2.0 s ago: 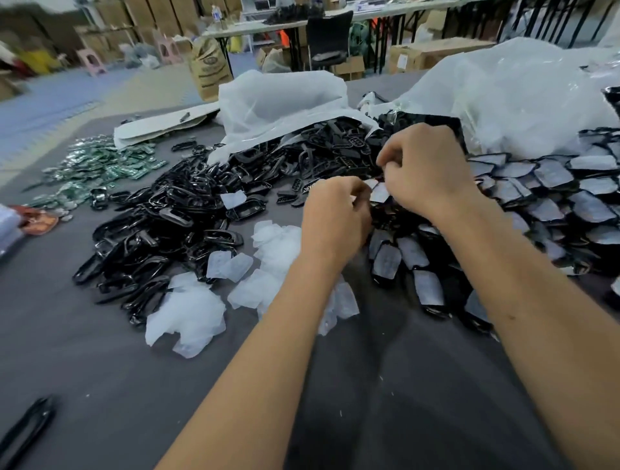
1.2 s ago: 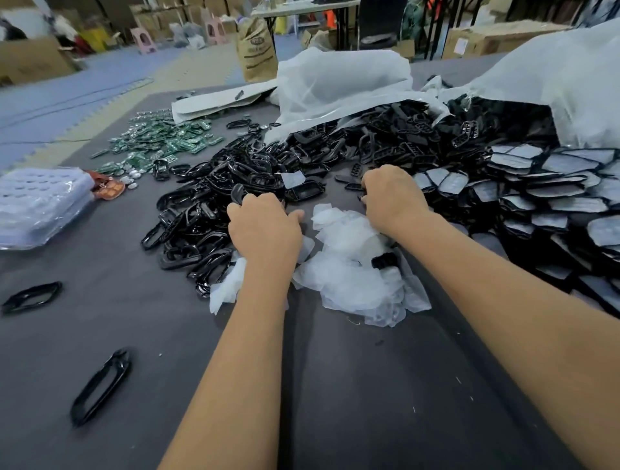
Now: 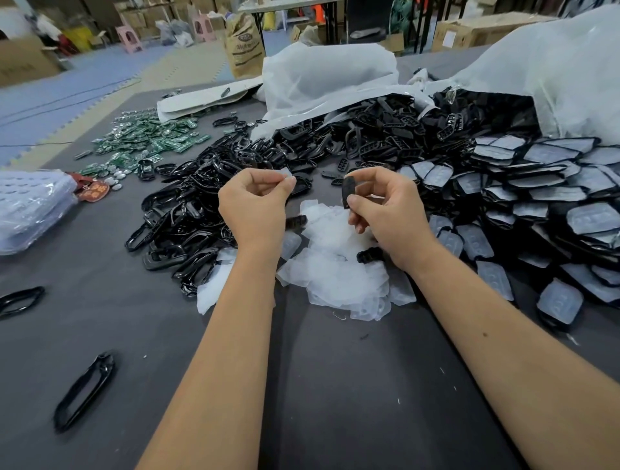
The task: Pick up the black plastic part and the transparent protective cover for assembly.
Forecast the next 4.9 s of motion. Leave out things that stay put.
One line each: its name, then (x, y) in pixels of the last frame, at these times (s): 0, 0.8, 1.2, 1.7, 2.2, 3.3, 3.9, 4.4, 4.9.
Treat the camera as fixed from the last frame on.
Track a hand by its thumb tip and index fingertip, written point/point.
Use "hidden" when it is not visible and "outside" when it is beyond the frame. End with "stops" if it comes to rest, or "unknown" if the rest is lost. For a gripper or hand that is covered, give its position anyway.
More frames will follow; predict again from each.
black oval plastic frame: (300, 189) (324, 198) (317, 194) (329, 187) (338, 193) (341, 190) (341, 188) (337, 189) (311, 181)
small black button insert: (348, 191) (367, 193) (351, 184) (344, 190) (341, 197) (342, 194) (340, 193) (338, 192) (314, 180)
left hand: (292, 182)/(282, 179) (305, 168)/(314, 187) (301, 180)/(317, 185) (317, 196)/(322, 177) (318, 198)/(335, 189) (336, 201)/(332, 194) (330, 204)/(329, 190) (327, 202)/(324, 192) (303, 188)/(300, 180)
right hand: (353, 201)/(348, 184) (364, 180)/(379, 187) (354, 190)/(357, 182) (360, 191)/(352, 182) (356, 193)/(360, 189) (351, 192)/(356, 190) (347, 194)/(354, 190) (340, 196)/(357, 191) (336, 203)/(344, 201)

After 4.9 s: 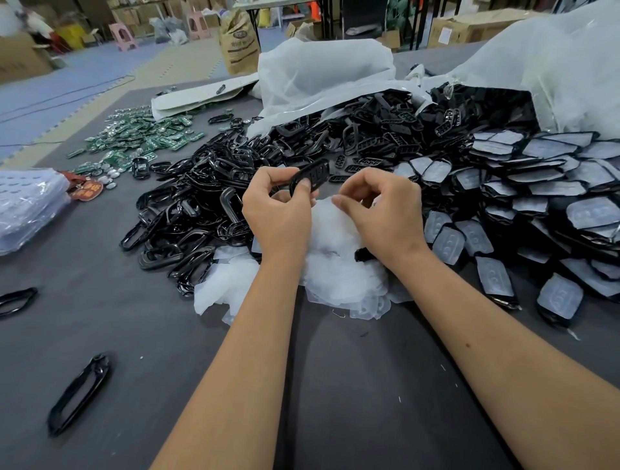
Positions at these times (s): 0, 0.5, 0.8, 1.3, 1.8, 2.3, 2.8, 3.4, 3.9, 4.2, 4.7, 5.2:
black oval plastic frame: (308, 177) (299, 177) (288, 171) (315, 165) (290, 171) (321, 180) (321, 184) (329, 186) (332, 187) (332, 186) (338, 185) (340, 186)
small black button insert: (312, 176) (303, 176) (292, 170) (319, 164) (294, 170) (326, 182) hidden hidden hidden hidden hidden hidden
translucent silicone cover: hidden hidden (339, 198) (342, 218) (336, 193) (350, 183) (336, 185) (332, 190) (334, 190) (334, 189) (337, 188) (339, 188)
left hand: (301, 184)/(297, 177) (295, 184)/(290, 177) (280, 180)/(276, 172) (307, 173)/(303, 166) (283, 179)/(278, 169) (316, 190)/(318, 175) (320, 195)/(324, 180) (315, 181)/(328, 176) (327, 194)/(330, 178) (329, 194)/(330, 179) (323, 193)/(331, 178) (334, 190)/(334, 178)
right hand: (334, 200)/(342, 198) (343, 206)/(338, 185) (338, 195)/(338, 199) (325, 218)/(331, 219) (346, 178)/(345, 190) (362, 171)/(356, 176) (347, 183)/(346, 178) (343, 182)/(354, 189) (347, 180)/(355, 188) (347, 181)/(357, 187) (347, 180)/(360, 181) (348, 186)/(357, 181)

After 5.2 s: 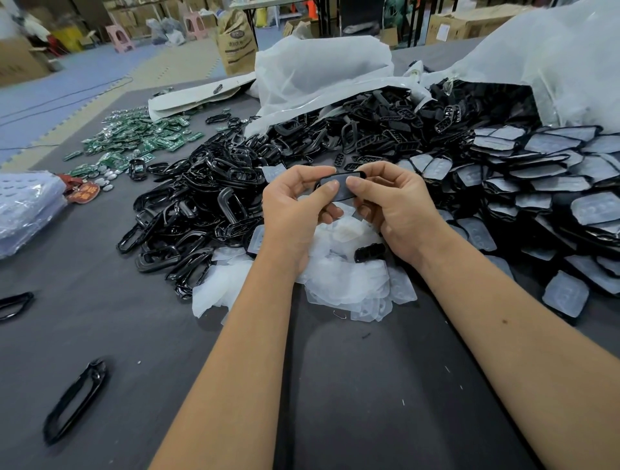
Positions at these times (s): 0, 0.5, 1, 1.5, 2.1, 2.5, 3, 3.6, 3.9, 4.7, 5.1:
black oval plastic frame: (339, 184) (342, 186) (337, 187) (337, 189) (336, 192) (318, 189) (328, 173) (325, 178) (325, 177) (333, 187) (334, 190)
small black button insert: hidden hidden hidden hidden hidden hidden (329, 175) (327, 179) (327, 178) (335, 190) (336, 193)
translucent silicone cover: (338, 187) (340, 190) (339, 189) (339, 191) (337, 194) (319, 191) hidden hidden hidden hidden hidden
left hand: (333, 189)/(333, 177) (338, 192)/(336, 183) (330, 191)/(331, 181) (334, 191)/(330, 182) (328, 194)/(330, 186) (309, 194)/(309, 185) (317, 179)/(318, 175) (312, 178)/(320, 178) (312, 174)/(324, 183) (322, 183)/(331, 190) (322, 185)/(331, 191)
right hand: (347, 184)/(356, 179) (340, 186)/(347, 183) (353, 180)/(346, 177) (350, 184)/(350, 181) (347, 187)/(343, 185) (321, 196)/(321, 181) (338, 181)/(333, 185) (338, 193)/(338, 171) (339, 194)/(340, 174) (344, 193)/(344, 175) (345, 196)/(345, 173)

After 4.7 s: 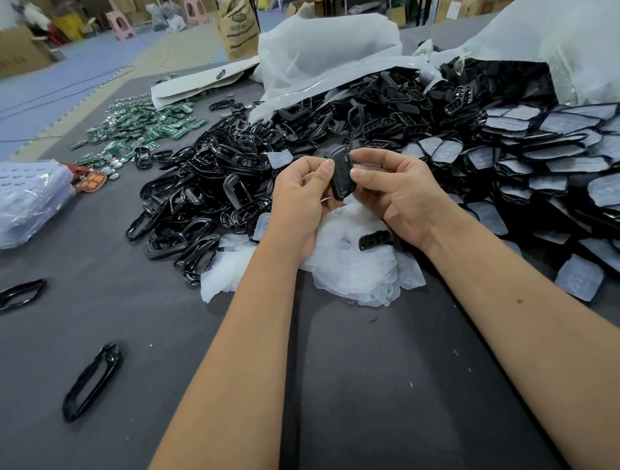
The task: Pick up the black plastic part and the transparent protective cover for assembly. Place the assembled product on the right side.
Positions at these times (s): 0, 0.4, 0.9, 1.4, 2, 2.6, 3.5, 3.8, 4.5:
black oval plastic frame: (340, 172) (341, 175) (342, 169) (483, 133) hidden hidden hidden hidden hidden
black oval plastic frame: hidden hidden hidden hidden hidden (279, 202) (326, 214) (344, 219) (325, 182)
small black button insert: hidden hidden hidden hidden hidden (296, 206) (354, 165) (354, 175) (365, 163)
left hand: (328, 168)/(338, 174) (329, 170)/(338, 176) (330, 166)/(338, 171) (486, 84)/(488, 123) (460, 117)/(451, 157) (277, 204)/(270, 196) (341, 150)/(336, 174) (353, 197)/(347, 200) (306, 161)/(319, 173)
right hand: (352, 177)/(351, 159) (352, 181)/(352, 157) (352, 175)/(354, 156) (503, 132)/(475, 115) (528, 108)/(475, 109) (299, 208)/(288, 202) (360, 163)/(351, 165) (367, 172)/(366, 164) (380, 159)/(379, 160)

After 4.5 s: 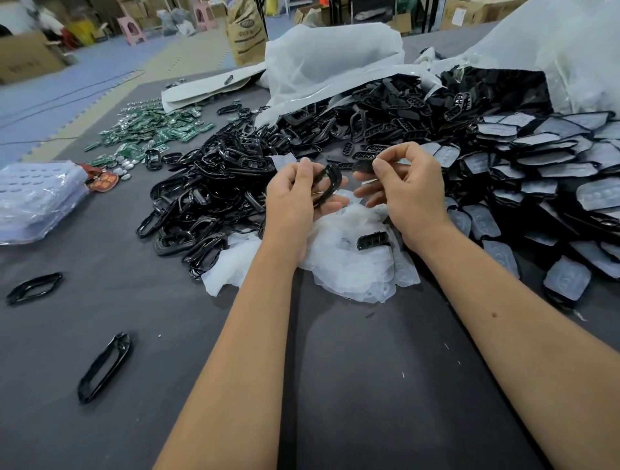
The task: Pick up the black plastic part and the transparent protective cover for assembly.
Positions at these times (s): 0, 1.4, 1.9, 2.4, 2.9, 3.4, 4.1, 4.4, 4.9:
black oval plastic frame: (326, 184) (342, 184) (341, 188) (342, 185) (346, 181) (338, 174) (311, 168) (313, 169) (306, 168)
small black button insert: (364, 167) (363, 174) (345, 188) (345, 188) (347, 185) (341, 177) (316, 167) (318, 168) (311, 167)
left hand: (308, 164)/(321, 176) (322, 192)/(326, 185) (326, 193)/(335, 185) (338, 195)/(335, 182) (339, 192)/(336, 181) (331, 186)/(328, 172) (307, 179)/(301, 169) (307, 179)/(300, 169) (301, 176)/(293, 167)
right hand: (379, 163)/(378, 164) (371, 162)/(378, 164) (354, 178)/(361, 176) (350, 180)/(363, 180) (348, 185)/(359, 181) (344, 175)/(361, 171) (315, 235)/(330, 221) (331, 195)/(342, 204) (342, 180)/(338, 185)

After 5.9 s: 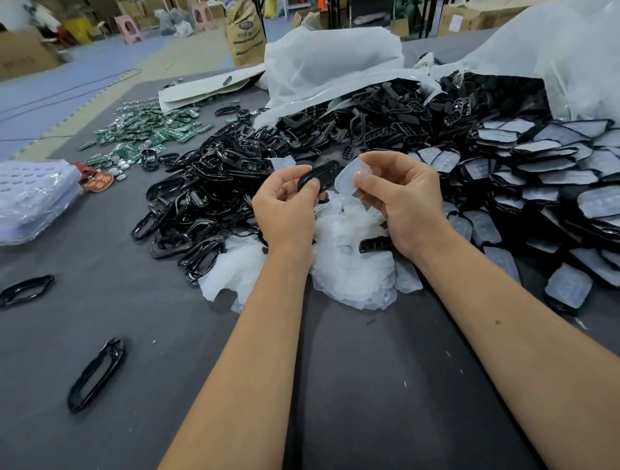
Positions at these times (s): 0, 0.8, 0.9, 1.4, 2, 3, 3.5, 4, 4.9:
black oval plastic frame: (321, 176) (324, 179) (323, 179) (324, 182) (338, 184) (343, 182) (342, 182) (346, 181) (340, 183)
translucent silicone cover: (352, 177) (370, 168) (369, 165) (341, 181) (344, 185) stops
left hand: (314, 185)/(311, 172) (318, 188)/(316, 176) (316, 188)/(315, 175) (324, 193)/(325, 173) (316, 179)/(338, 176) (334, 192)/(335, 180) (340, 187)/(334, 182) stops
right hand: (355, 178)/(359, 163) (363, 174)/(368, 166) (359, 176)/(364, 166) (353, 174)/(354, 174) (357, 170)/(364, 179) (358, 168)/(366, 182) (352, 170)/(362, 180) (347, 186)/(354, 179) (353, 182)/(354, 181)

